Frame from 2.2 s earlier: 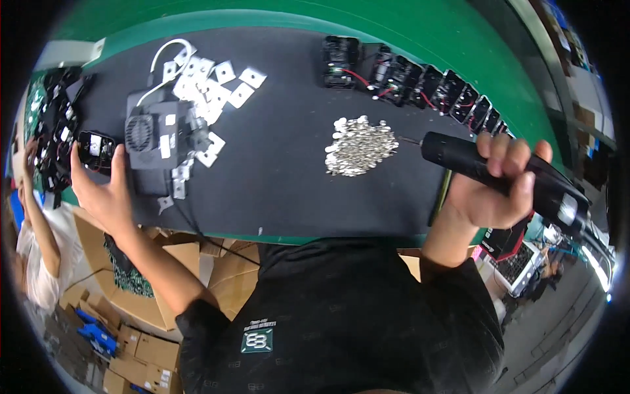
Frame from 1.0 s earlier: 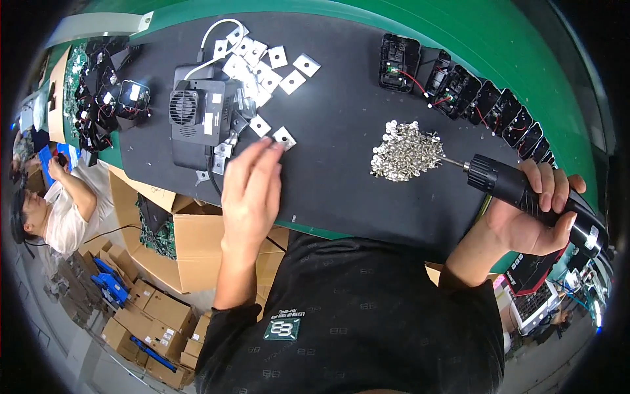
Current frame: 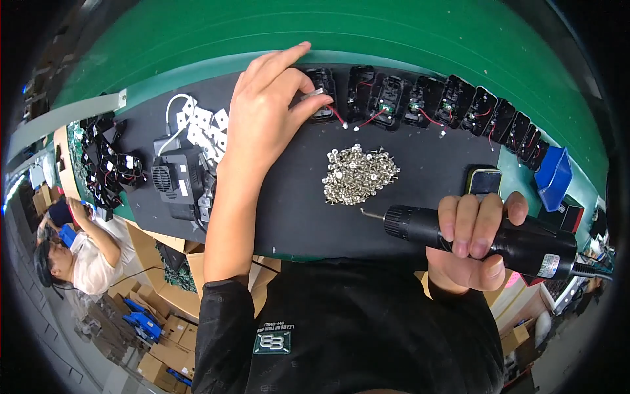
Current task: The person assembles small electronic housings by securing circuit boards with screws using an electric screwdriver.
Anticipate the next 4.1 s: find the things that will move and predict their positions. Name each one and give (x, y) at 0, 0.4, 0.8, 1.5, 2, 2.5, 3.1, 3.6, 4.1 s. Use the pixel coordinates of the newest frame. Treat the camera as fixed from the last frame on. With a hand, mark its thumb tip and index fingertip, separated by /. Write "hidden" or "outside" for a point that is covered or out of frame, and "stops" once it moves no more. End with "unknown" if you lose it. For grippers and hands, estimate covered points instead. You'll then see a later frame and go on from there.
black electric screwdriver: (477, 234) (482, 231) (450, 226) (432, 236) (434, 253) (428, 256) (399, 236) (369, 218) (353, 215)
black housing with circuit board: (319, 95) (300, 130) (287, 178) (288, 183) (288, 183) (288, 183) (288, 183) (303, 201) (304, 196)
square metal plate: (315, 94) (297, 124) (284, 173) (292, 178) (292, 178) (292, 178) (292, 178) (303, 190) (302, 185)
left hand: (323, 97)/(301, 87) (302, 130)/(289, 107) (287, 182)/(282, 154) (317, 230)/(303, 195) (320, 230)/(320, 215) (324, 239)/(323, 220) (311, 212)/(294, 154) (325, 215)/(309, 165) (324, 213)/(311, 164)
right hand: (495, 276)/(521, 210) (497, 267)/(522, 198) (476, 265)/(502, 190) (485, 299)/(525, 206) (476, 329)/(534, 248) (473, 336)/(527, 254) (438, 306)/(482, 222) (391, 277)/(429, 201) (350, 261)/(382, 226)

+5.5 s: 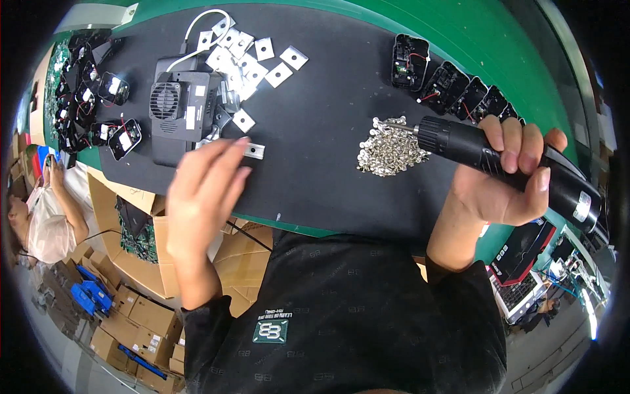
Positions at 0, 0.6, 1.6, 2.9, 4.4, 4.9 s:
black electric screwdriver: (507, 160) (514, 176) (526, 195) (521, 195) (491, 217) (475, 197)
black housing with circuit board: (411, 62) (411, 62) (411, 62) (324, 93) (306, 132) (306, 132)
square metal plate: (254, 151) (346, 103) (395, 47) (321, 87) (304, 127) (304, 127)
left hand: (228, 166)/(230, 141) (329, 113)/(327, 99) (377, 54)/(383, 42) (304, 93)/(308, 71) (360, 199)/(369, 184) (349, 195)/(355, 174)
right hand: (544, 184)/(564, 131) (525, 197)/(556, 146) (529, 229)/(551, 176) (531, 228)/(555, 175) (528, 284)/(567, 223) (518, 264)/(559, 193)

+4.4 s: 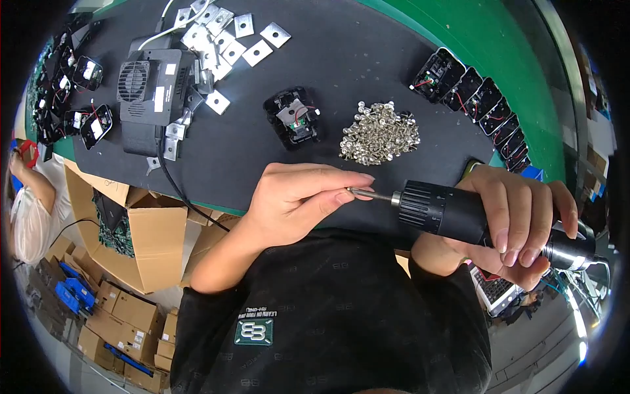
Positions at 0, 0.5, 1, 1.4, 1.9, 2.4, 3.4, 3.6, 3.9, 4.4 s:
black electric screwdriver: (494, 220) (482, 198) (470, 179) (445, 150) (437, 138) (439, 131) (412, 115) (407, 116) (420, 143) (430, 140)
black housing with circuit board: (293, 117) (293, 117) (299, 128) (307, 133) stops
square metal plate: (291, 112) (291, 112) (300, 113) (308, 124) hidden hidden hidden hidden hidden hidden
left hand: (351, 193)/(361, 177) (338, 188)/(346, 166) (302, 157)/(301, 83) (309, 155)/(321, 91) (314, 156)/(323, 91) unknown
right hand: (529, 290)/(570, 231) (524, 271)/(569, 202) (511, 258)/(561, 186) (473, 244)/(535, 149) (453, 219)/(501, 168) (486, 217)/(546, 91) (404, 203)/(468, 130) (393, 185)/(444, 90) (416, 235)/(480, 72) (519, 318)/(586, 87)

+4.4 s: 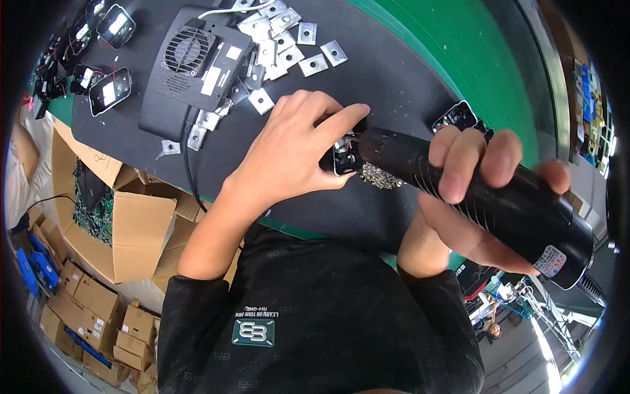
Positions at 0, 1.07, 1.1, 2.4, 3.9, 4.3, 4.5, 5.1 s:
black electric screwdriver: (478, 189) (465, 199) (464, 198) (457, 219) (441, 211) (508, 286) (477, 258) (500, 245)
black housing with circuit board: (345, 150) (347, 149) (346, 149) (351, 145) (345, 153) (271, 144) (97, 95) (81, 48)
left hand: (342, 169)/(364, 111) (347, 166)/(367, 113) (347, 165)/(366, 113) (348, 171)/(357, 135) (343, 161)/(383, 108) (265, 158)/(265, 79) (121, 92)/(74, 63) unknown
right hand: (518, 303)/(572, 186) (503, 312)/(540, 218) (504, 314)/(542, 215) (488, 325)/(529, 227) (432, 246)/(481, 215) (494, 345)/(538, 322) (455, 291)/(493, 251) (487, 244)/(518, 217)

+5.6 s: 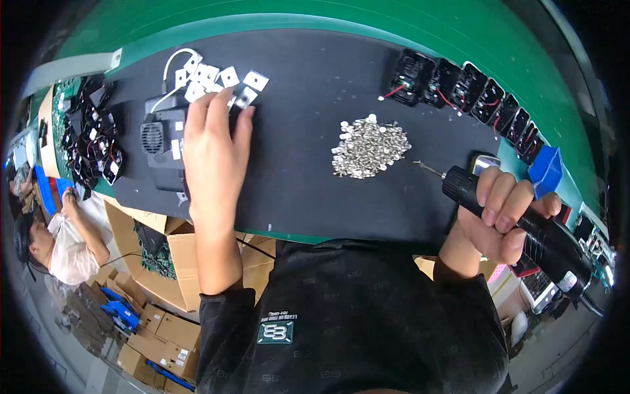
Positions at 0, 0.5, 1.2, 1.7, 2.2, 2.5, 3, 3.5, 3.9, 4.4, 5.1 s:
black electric screwdriver: (517, 222) (522, 224) (519, 227) (489, 226) (456, 259) (446, 263) (451, 261) (434, 233) (376, 181) (356, 164) (519, 173)
black housing with circuit board: (411, 77) (411, 77) (380, 69) (290, 154) (286, 151) (286, 151) (286, 151) (286, 151) (301, 162) (301, 161) (115, 172)
square metal plate: (246, 97) (292, 89) (376, 66) (289, 147) (286, 148) (286, 148) (286, 148) (286, 148) (300, 154) (301, 152) (115, 166)
left hand: (245, 116)/(230, 98) (290, 97)/(283, 86) (364, 69)/(371, 40) (285, 151)/(276, 130) (338, 209)/(327, 185) (338, 210)/(329, 192) (340, 221)/(330, 200) (318, 198)/(270, 115) (316, 180)/(302, 127) (323, 180)/(307, 128) (151, 156)/(105, 144)
right hand: (514, 248)/(559, 201) (510, 253)/(552, 212) (474, 247)/(528, 211) (459, 254)/(525, 205) (453, 325)/(556, 264) (444, 338)/(538, 290) (454, 335)/(539, 273) (434, 305)/(514, 222) (367, 208)/(425, 115) (328, 188)/(376, 130) (524, 173)/(567, 127)

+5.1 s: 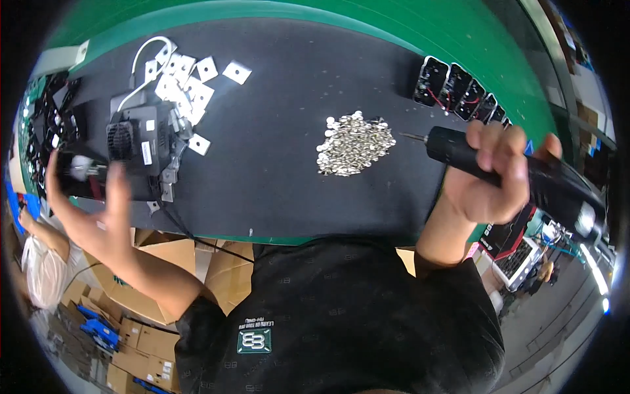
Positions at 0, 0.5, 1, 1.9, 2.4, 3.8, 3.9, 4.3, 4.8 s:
black electric screwdriver: (514, 172) (498, 143) (520, 200) (516, 208) (507, 209) (447, 240) (436, 234) (431, 222) (397, 191)
black housing with circuit board: (84, 174) (83, 146) (89, 141) stops
black housing with circuit board: (430, 81) (430, 81) (430, 81) (439, 83) (361, 90) (276, 144) (276, 144) (276, 144) (289, 162)
square metal plate: (236, 72) (236, 72) (237, 74) (427, 83) (355, 88) (277, 147) (277, 147) (281, 151) (285, 155)
left hand: (124, 153)/(72, 141) (107, 133)/(79, 111) (241, 79)/(238, 66) (422, 82)/(423, 70) (347, 90)/(357, 61) (315, 194)/(316, 182) (313, 195)/(313, 183) (309, 197)/(299, 162) (306, 181)/(284, 124)
right hand: (521, 172)/(557, 135) (475, 122)/(511, 95) (519, 205)/(554, 179) (492, 215)/(528, 186) (482, 222)/(522, 191) (458, 290)/(533, 226) (450, 286)/(530, 222) (448, 273)/(531, 202) (382, 217)/(468, 153)

